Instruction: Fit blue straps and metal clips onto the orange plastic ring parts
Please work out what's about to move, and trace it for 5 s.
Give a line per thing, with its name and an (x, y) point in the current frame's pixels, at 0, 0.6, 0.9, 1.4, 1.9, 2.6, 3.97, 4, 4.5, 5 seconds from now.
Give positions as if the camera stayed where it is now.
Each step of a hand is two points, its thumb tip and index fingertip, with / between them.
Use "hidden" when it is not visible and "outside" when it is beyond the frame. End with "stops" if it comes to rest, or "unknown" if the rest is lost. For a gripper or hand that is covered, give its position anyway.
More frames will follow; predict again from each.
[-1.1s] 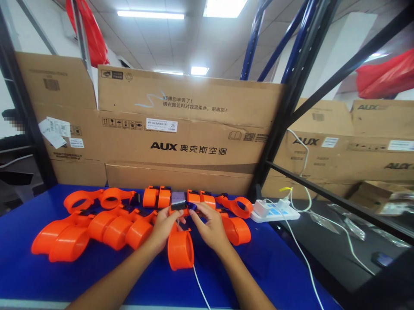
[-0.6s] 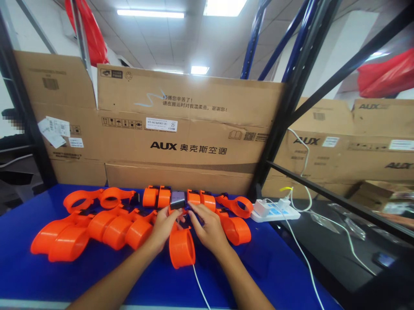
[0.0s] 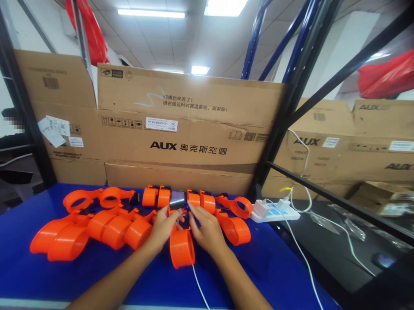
orange plastic ring part with metal clip: (181, 241) (183, 241) (188, 248) (189, 245) (185, 248) (181, 246) (177, 232) (177, 232) (177, 240) (172, 227)
blue strap: hidden hidden hidden hidden hidden hidden (199, 241) (199, 241) (195, 224) (191, 219)
left hand: (184, 207)/(182, 208) (185, 208)/(184, 207) (190, 214)/(195, 214) (187, 211)/(188, 207) (185, 211)/(180, 207) (183, 209)/(179, 207) (169, 198)/(172, 198) (169, 199)/(171, 198) (176, 204)/(176, 197) (162, 196)/(170, 195)
right hand: (191, 214)/(185, 200) (192, 214)/(186, 201) (197, 205)/(189, 199) (192, 208)/(190, 203) (190, 208)/(192, 207) (193, 204)/(193, 207) (198, 219)/(197, 220) (198, 218)/(197, 218) (194, 210)/(193, 205) (187, 230)/(189, 196)

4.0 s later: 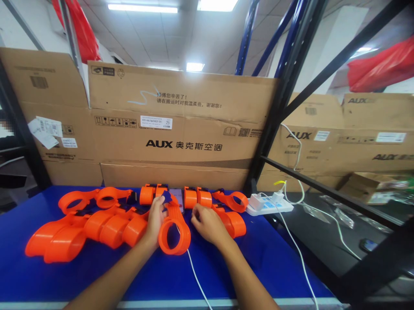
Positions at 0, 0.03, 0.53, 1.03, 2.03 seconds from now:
orange plastic ring part with metal clip: (174, 228) (174, 228) (174, 236) (169, 224) (184, 226)
blue strap: (197, 236) (197, 236) (192, 219) (188, 215) (201, 195)
left hand: (166, 196)/(169, 196) (165, 196)/(168, 196) (172, 201)/(173, 194) (159, 193)/(167, 193) (174, 202)/(173, 195)
right hand: (195, 215)/(194, 216) (195, 213)/(194, 214) (191, 206)/(190, 201) (184, 226)/(185, 193) (202, 201)/(199, 189)

